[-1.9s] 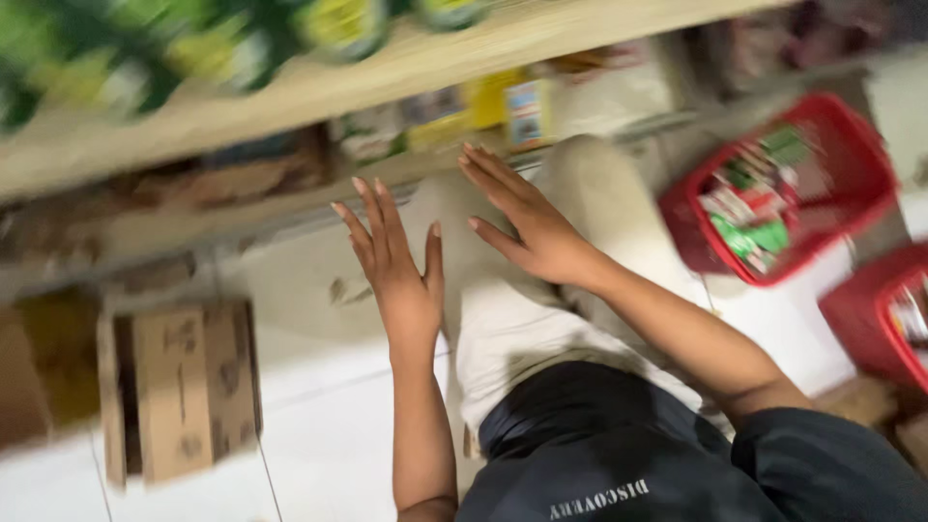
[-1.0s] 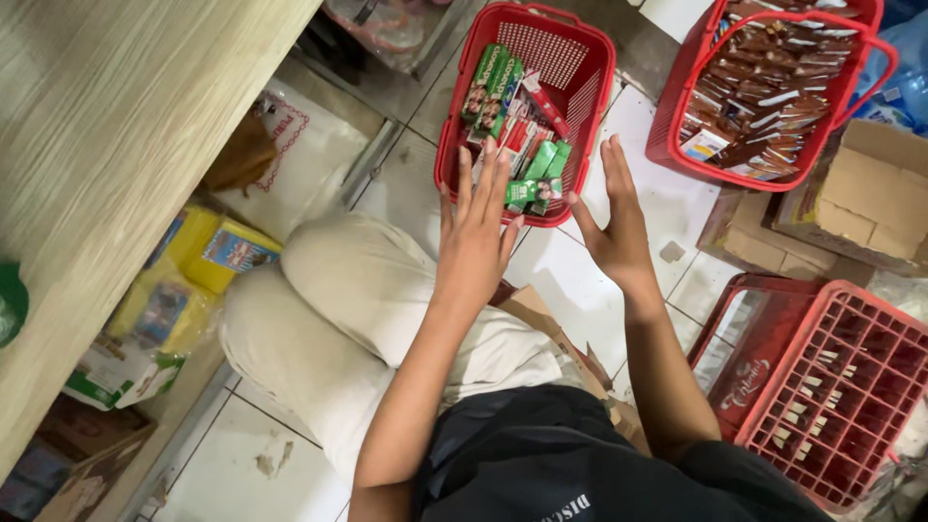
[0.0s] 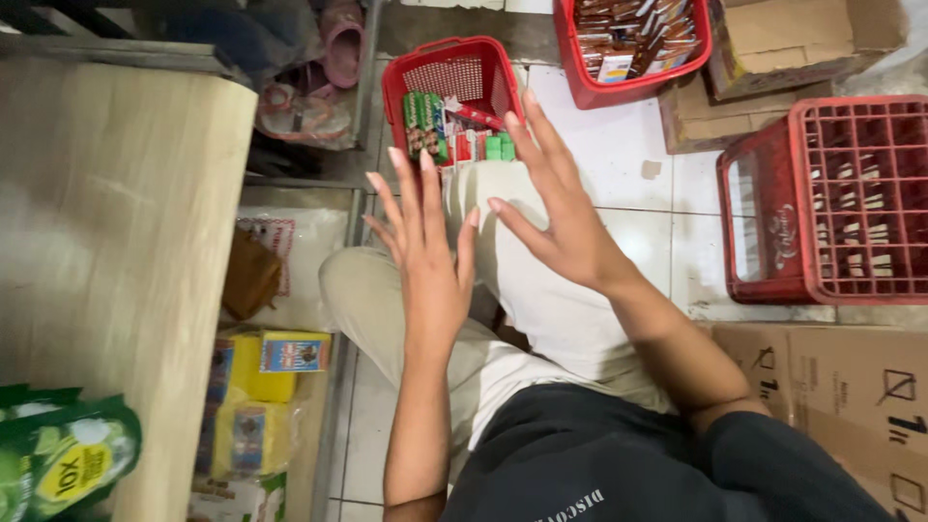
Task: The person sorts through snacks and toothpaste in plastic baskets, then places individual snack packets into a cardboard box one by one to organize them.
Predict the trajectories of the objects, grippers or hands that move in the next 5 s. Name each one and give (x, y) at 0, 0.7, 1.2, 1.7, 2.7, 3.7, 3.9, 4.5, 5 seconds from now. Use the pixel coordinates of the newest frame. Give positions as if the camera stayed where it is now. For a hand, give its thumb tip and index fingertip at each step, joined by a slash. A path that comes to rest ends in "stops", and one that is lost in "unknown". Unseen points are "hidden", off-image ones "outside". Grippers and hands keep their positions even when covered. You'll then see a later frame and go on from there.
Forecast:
red plastic basket of toothpaste boxes: (452, 109) (452, 109) (452, 109) (452, 109) (452, 109) (488, 90) (519, 117) (612, 151) (605, 158)
left hand: (474, 216)/(423, 160) (671, 178)/(667, 101) (695, 143)/(704, 70) (654, 81)/(664, 13) (511, 108)/(499, 51) (496, 144)/(500, 85) (498, 147)/(500, 85) (513, 168)/(522, 127) (612, 134)/(612, 106)
right hand: (493, 207)/(510, 116) (727, 153)/(785, 97) (782, 142)/(867, 85) (664, 123)/(682, 74) (514, 167)/(519, 130) (544, 165)/(585, 135) (588, 162)/(616, 130) (683, 190)/(708, 160) (682, 189)/(708, 164)

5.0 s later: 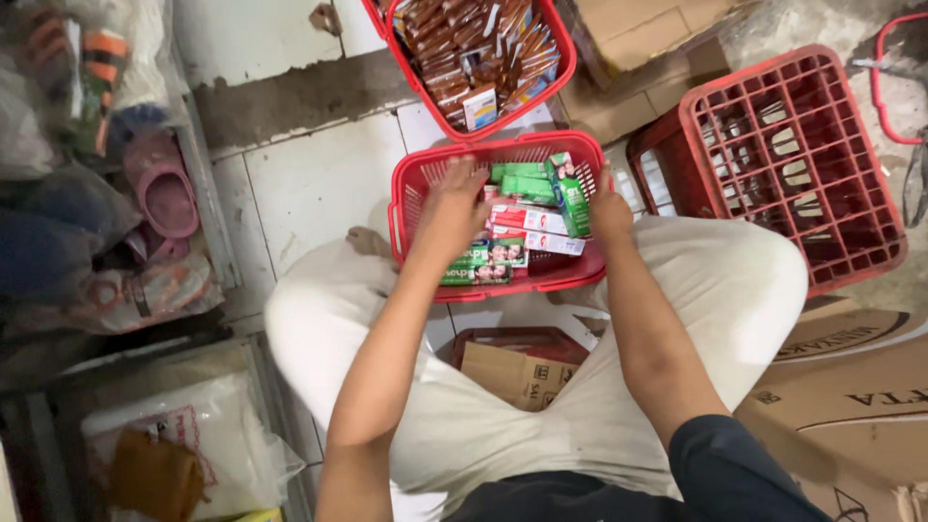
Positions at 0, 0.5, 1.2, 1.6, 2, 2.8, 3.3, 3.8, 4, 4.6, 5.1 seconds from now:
red plastic basket of toothpaste boxes: (500, 216) (501, 216) (481, 220) stops
open Teh Gelas cardboard box: (657, 26) (657, 26) (637, 23) (651, 15) (624, 32) (486, 174) (499, 205) stops
left hand: (493, 203)/(481, 171) (518, 209)/(514, 169) (468, 150)/(457, 118) (475, 159)/(464, 124) (395, 118)/(397, 100) (440, 229)/(433, 197) (441, 254)/(427, 222) (429, 218)/(426, 205) stops
right hand: (596, 195)/(611, 161) (591, 198)/(611, 163) (584, 126)/(596, 77) (639, 75)/(641, 57) (657, 96)/(660, 93) (557, 229)/(561, 201) (561, 200)/(575, 144) (547, 193)/(573, 135) (551, 164)/(581, 149) (563, 150)/(571, 145) (565, 150)/(571, 145)

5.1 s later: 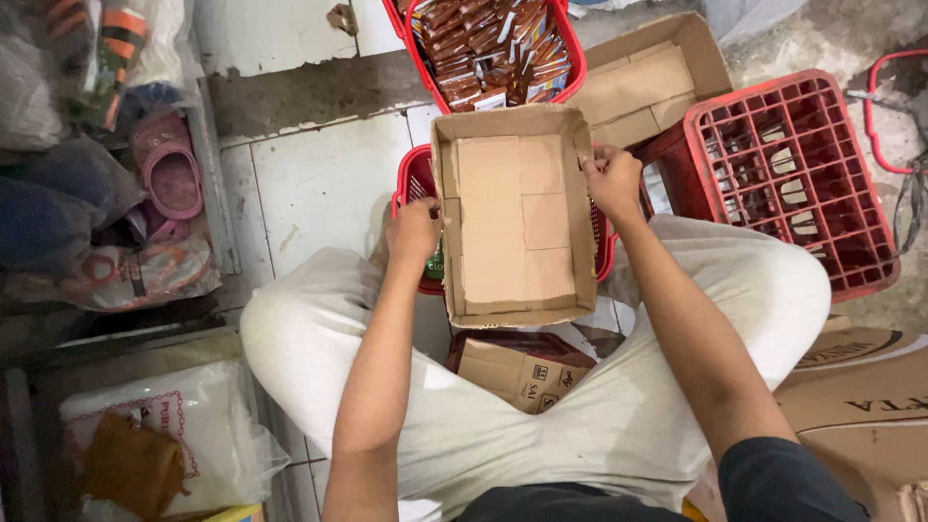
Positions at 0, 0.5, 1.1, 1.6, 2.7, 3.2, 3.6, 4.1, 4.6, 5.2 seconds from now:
bunch of Malkist snack packets: hidden hidden hidden (527, 87) (510, 87) (545, 43) (577, 129) (491, 197) (496, 186) (481, 177)
left hand: (449, 221)/(439, 206) (449, 220)/(441, 206) (446, 159)/(438, 117) (453, 121)/(453, 59) (479, 125)/(462, 73) (483, 110)/(455, 66) (478, 126)/(521, 166) (488, 186)/(494, 159) (500, 182)/(482, 152) (484, 172)/(465, 143)
right hand: (585, 160)/(591, 155) (574, 169)/(581, 159) (587, 123)/(596, 68) (546, 94)/(533, 48) (514, 105)/(505, 54) (540, 79)/(548, 10) (552, 170)/(589, 98) (506, 269)/(495, 190) (549, 169)/(558, 148) (505, 170)/(507, 134)

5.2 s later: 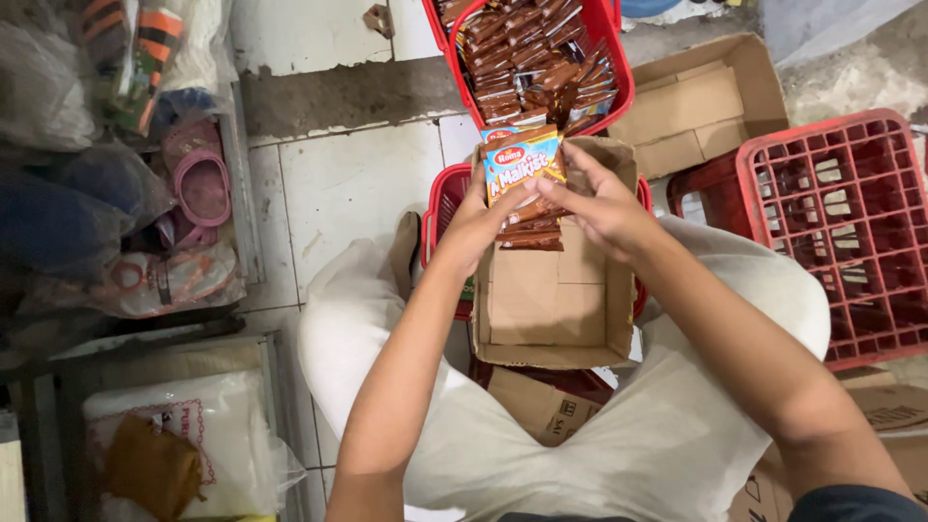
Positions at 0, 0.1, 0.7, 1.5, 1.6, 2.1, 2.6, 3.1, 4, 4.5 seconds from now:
open Teh Gelas cardboard box: (554, 254) (554, 254) (554, 254) (554, 254) (554, 254) (554, 254) (554, 254) (554, 254) (562, 228) (559, 227)
bunch of Malkist snack packets: (523, 188) (528, 192) (526, 188) (512, 187) (512, 182) (454, 189) (504, 234) (507, 237) (510, 260) (506, 255)
blue and brown Malkist packet: (525, 168) (536, 165) (566, 159) (559, 158) (578, 152) (650, 121) (610, 182) (616, 194) (541, 201) (546, 206)
left hand: (529, 184)/(509, 152) (510, 169)/(516, 152) (540, 182)/(516, 157) (533, 194)/(502, 153) (530, 191)/(502, 155) (463, 189)/(441, 171) (515, 242)/(496, 211) (518, 250)/(490, 209) (519, 277)/(504, 233) (517, 269)/(500, 233)
right hand: (551, 184)/(553, 144) (561, 176)/(557, 147) (574, 165)/(571, 156) (565, 171)/(558, 164) (579, 166)/(567, 153) (638, 146)/(639, 140) (612, 191)/(626, 190) (615, 201)/(630, 203) (542, 206)/(547, 211) (550, 207)/(556, 213)

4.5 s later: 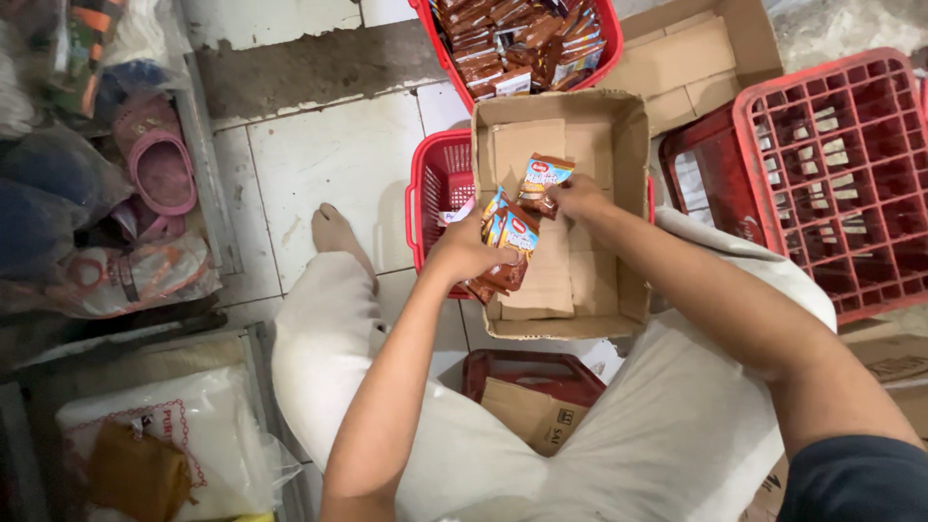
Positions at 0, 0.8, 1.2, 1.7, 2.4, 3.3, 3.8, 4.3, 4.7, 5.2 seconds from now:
bunch of Malkist snack packets: (503, 244) (506, 240) (508, 240) (511, 241) (505, 228) (494, 174) (420, 155) (412, 150) (420, 151) (427, 148)
blue and brown Malkist packet: (544, 184) (559, 191) (524, 141) (508, 120) (512, 127) (508, 121) stops
blue and brown Malkist packet: hidden hidden hidden hidden hidden (505, 163) (549, 97) (515, 138) (513, 133) (490, 138)
left hand: (516, 259)/(496, 219) (516, 258)/(491, 218) (517, 261)/(490, 213) (520, 265)/(487, 208) (517, 254)/(483, 197) (486, 154)/(488, 152) (420, 142)/(404, 135) (412, 141)/(397, 132) (422, 141)/(409, 137) (436, 141)/(416, 125)
right hand: (547, 186)/(554, 192) (561, 192)/(571, 192) (530, 152)/(533, 146) (517, 128)/(517, 120) (521, 129)/(525, 133) (534, 164)/(532, 164) (557, 124)/(557, 105) (531, 149)/(545, 150) (523, 144)/(546, 147) (528, 129)/(524, 117)

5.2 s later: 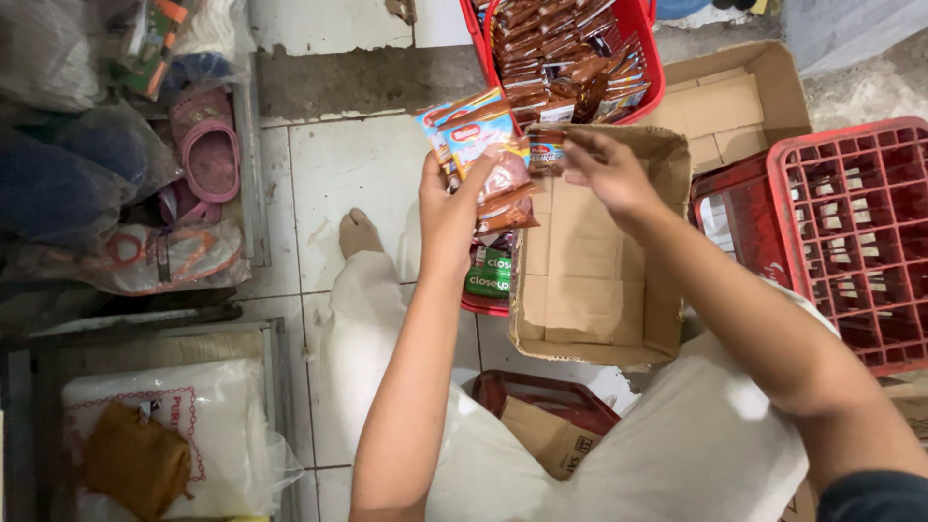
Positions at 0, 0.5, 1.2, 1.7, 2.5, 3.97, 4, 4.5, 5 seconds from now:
bunch of Malkist snack packets: (480, 160) (535, 166) (546, 162) (539, 175) (453, 143) (537, 175) (537, 175) (524, 174) (483, 161)
blue and brown Malkist packet: hidden (545, 154) (580, 153) (590, 138) (560, 164) hidden hidden hidden hidden
blue and brown Malkist packet: hidden hidden hidden hidden hidden (555, 171) (554, 171) (562, 164) (583, 143)
left hand: (491, 154)/(471, 137) (559, 173)/(524, 144) (538, 161)/(527, 146) (531, 167)/(515, 151) (457, 149)/(438, 140) (548, 180)/(527, 168) (547, 181)/(528, 170) (525, 170)/(516, 165) (474, 155)/(472, 152)
right hand: (569, 152)/(564, 139) (565, 180)/(558, 159) (593, 167)/(584, 138) (602, 145)/(590, 132) (569, 173)/(577, 158) (574, 172)/(571, 138) (572, 174)/(571, 140) (583, 165)/(575, 143) (602, 148)/(593, 131)

